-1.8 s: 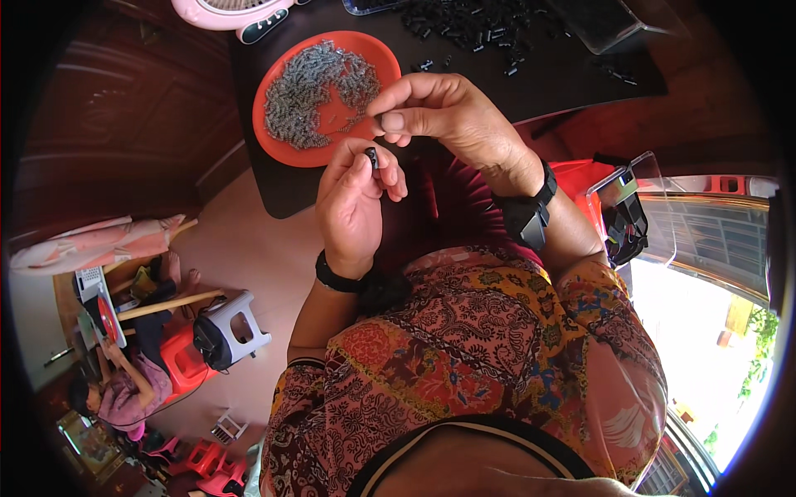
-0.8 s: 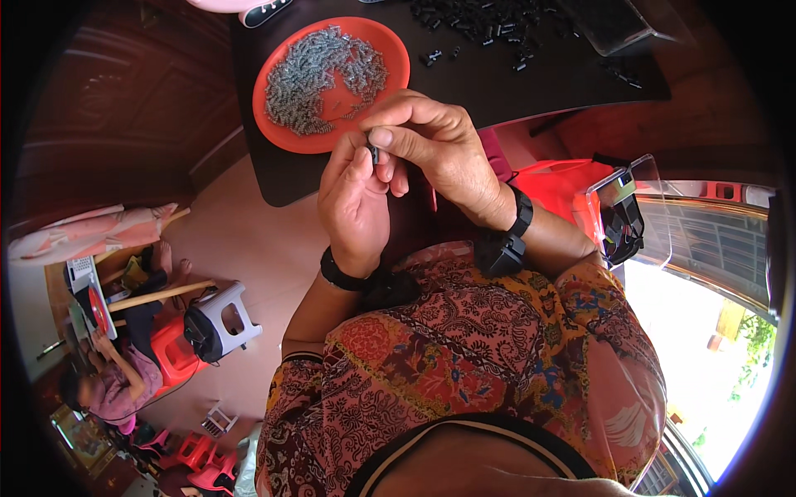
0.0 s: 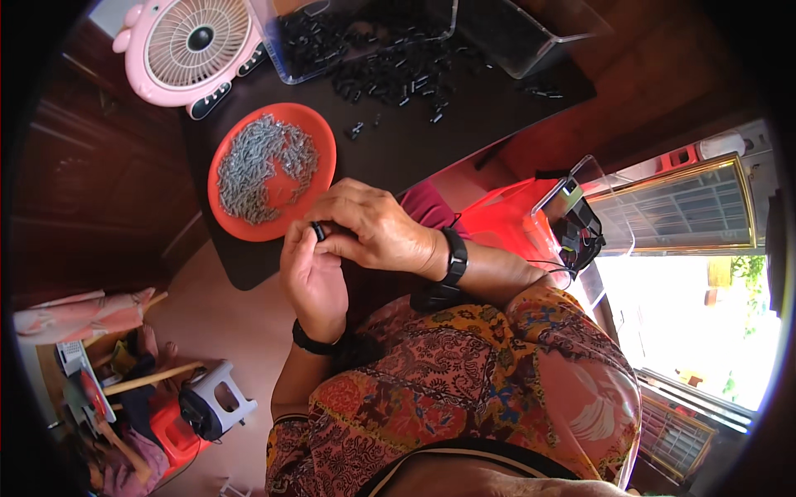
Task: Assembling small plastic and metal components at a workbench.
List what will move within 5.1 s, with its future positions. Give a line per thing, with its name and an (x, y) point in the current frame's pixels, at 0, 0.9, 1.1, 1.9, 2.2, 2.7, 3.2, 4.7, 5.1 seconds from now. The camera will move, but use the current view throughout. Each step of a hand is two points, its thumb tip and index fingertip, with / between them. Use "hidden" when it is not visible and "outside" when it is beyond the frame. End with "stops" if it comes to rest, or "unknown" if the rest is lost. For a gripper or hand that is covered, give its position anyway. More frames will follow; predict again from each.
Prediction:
small black plastic housing: hidden hidden hidden (334, 218) (335, 226) (277, 237) (280, 236) (326, 224) (324, 222)
left hand: (302, 228)/(320, 224) (307, 233)/(326, 231) (311, 232)/(330, 231) (313, 225)/(339, 225) (326, 231)/(340, 231) (268, 245)/(284, 242) (273, 248)/(288, 240) (308, 227)/(326, 206) (317, 226)/(329, 225)
right hand: (322, 249)/(312, 218) (417, 47)/(410, 37) (381, 112)/(368, 104) (347, 219)/(333, 212) (342, 224)/(324, 217) (286, 190)/(281, 188) (269, 203)/(259, 204) (340, 236)/(324, 213) (399, 170)/(389, 153)

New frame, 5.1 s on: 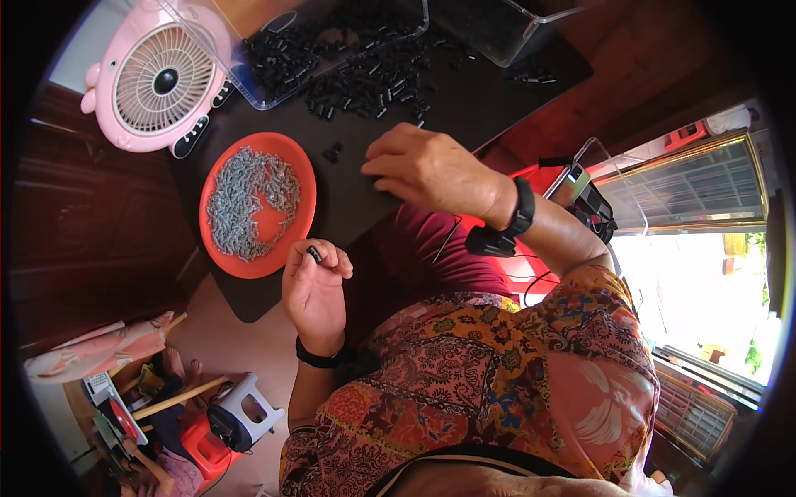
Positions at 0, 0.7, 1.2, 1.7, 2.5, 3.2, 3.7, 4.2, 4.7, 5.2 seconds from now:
small black plastic housing: (315, 253) (316, 258) (316, 258) (317, 258) (317, 258) (330, 249) (326, 261) (321, 254) (324, 244) (322, 247)
small black plastic insert: hidden hidden hidden hidden hidden (325, 228) (320, 255) (313, 248) (318, 234) hidden
left hand: (308, 259)/(320, 256) (306, 260)/(320, 258) (306, 260)/(320, 258) (306, 261)/(322, 258) (307, 261)/(323, 256) (313, 249)/(337, 246) (309, 263)/(333, 267) (306, 257)/(329, 258) (312, 242)/(325, 246) (304, 243)/(319, 248)
right hand: (386, 188)/(373, 172) (439, 105)/(430, 90) (398, 144)/(381, 113) (433, 119)/(421, 92) (420, 67)/(415, 63) (331, 221)/(316, 220) (326, 248)/(313, 247) (330, 258)/(304, 239) (337, 255)/(306, 226) (333, 254)/(313, 233)

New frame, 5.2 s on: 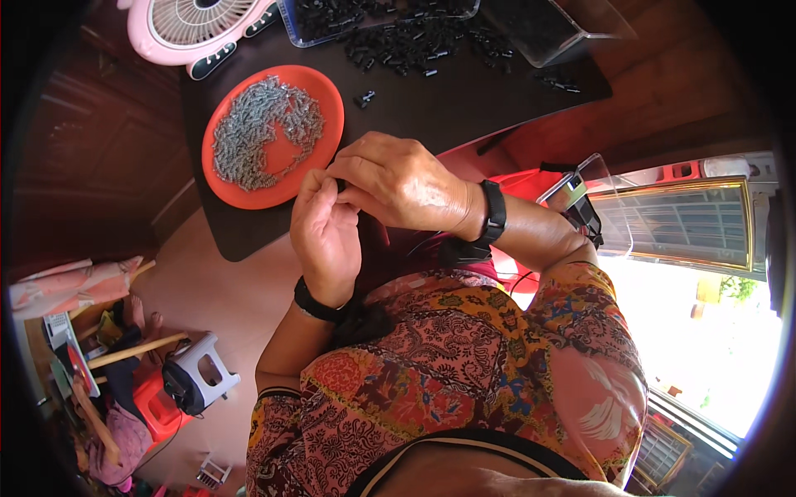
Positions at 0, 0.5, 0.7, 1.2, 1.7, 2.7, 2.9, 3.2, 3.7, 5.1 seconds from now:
small black plastic housing: hidden hidden hidden hidden (363, 115) (274, 205) (267, 211) (264, 210) (261, 210) (317, 199)
left hand: (321, 178)/(336, 186) (327, 189)/(350, 189) (326, 194)/(348, 194) (333, 194)/(355, 196) (318, 178)/(340, 174) (266, 215)/(283, 209) (257, 220)/(273, 214) (253, 219)/(269, 213) (251, 217)/(271, 215) (309, 205)/(324, 201)
right hand: (348, 196)/(335, 168) outside outside (441, 51)/(436, 46) (374, 118)/(355, 104) (307, 155)/(299, 148) (299, 145)/(295, 138) (302, 146)/(302, 145) (271, 128)/(266, 128) (462, 45)/(466, 40)

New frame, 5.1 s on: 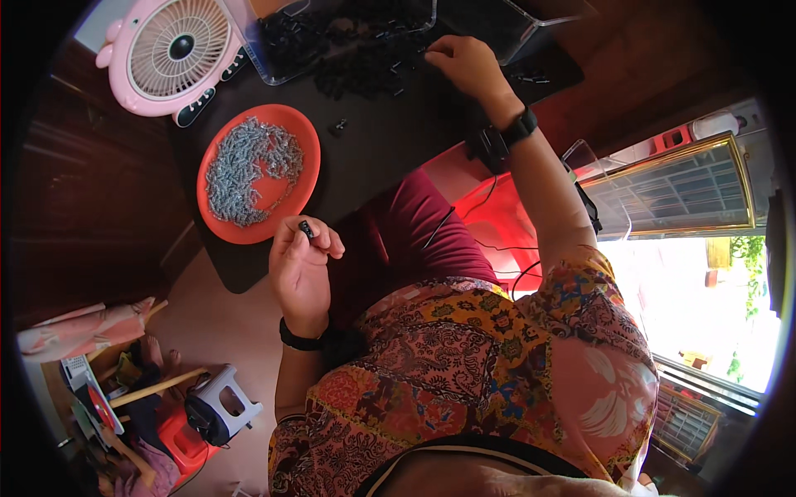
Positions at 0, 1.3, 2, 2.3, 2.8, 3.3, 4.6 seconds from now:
small black plastic housing: (306, 229) (325, 226) (327, 238) (329, 242) (331, 232) (324, 222) hidden
small black plastic insert: hidden (314, 213) (323, 224) (327, 229) (324, 219) (319, 211) hidden
left hand: (299, 235)/(312, 230) (313, 231)/(329, 230) (313, 242)/(333, 245) (315, 243)/(337, 243) (316, 232)/(336, 232) (311, 224)/(326, 220) (312, 229)/(334, 220)
right hand: (426, 56)/(430, 50) (320, 207)/(310, 212) (330, 213)/(317, 218) (332, 222)/(322, 220) (333, 216)/(316, 211) (331, 239)/(313, 203) (437, 11)/(434, 0)

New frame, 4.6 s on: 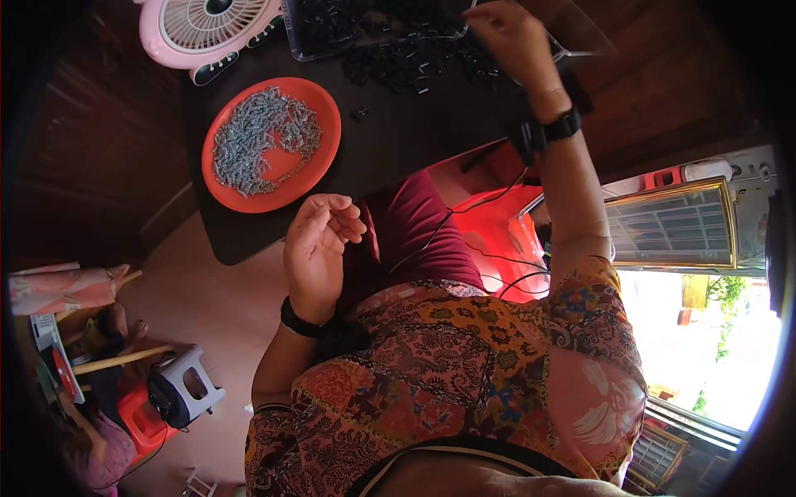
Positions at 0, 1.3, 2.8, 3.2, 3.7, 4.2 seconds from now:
small black plastic housing: hidden (369, 133) (292, 216) (293, 216) (290, 211) (308, 208)
left hand: (320, 208)/(343, 203) (323, 184)/(350, 182) (281, 219)/(299, 220) (282, 218)/(299, 219) (279, 215)/(298, 212) (292, 204)/(309, 208)
right hand: (478, 23)/(477, 12) (367, 111)/(356, 101) (277, 162)/(277, 155) (277, 159)/(274, 153) (284, 178)/(272, 176) (302, 195)/(296, 196)

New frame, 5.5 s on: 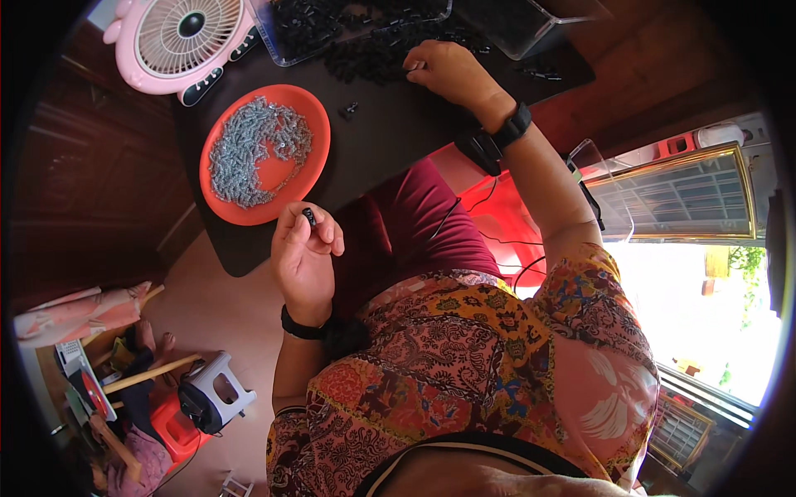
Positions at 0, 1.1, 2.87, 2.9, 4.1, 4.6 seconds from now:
small black plastic insert: hidden (365, 106) (291, 195) (291, 196) (309, 210) (305, 192)
left hand: (299, 218)/(316, 216) (303, 207)/(323, 208) (282, 209)/(306, 206) (282, 209)/(306, 206) (295, 213)/(322, 214) (291, 203)/(313, 195)
right hand: (413, 74)/(409, 65) (376, 99)/(363, 97) (295, 187)/(284, 194) (296, 188)/(285, 193) (314, 202)/(299, 200) (316, 218)/(291, 182)

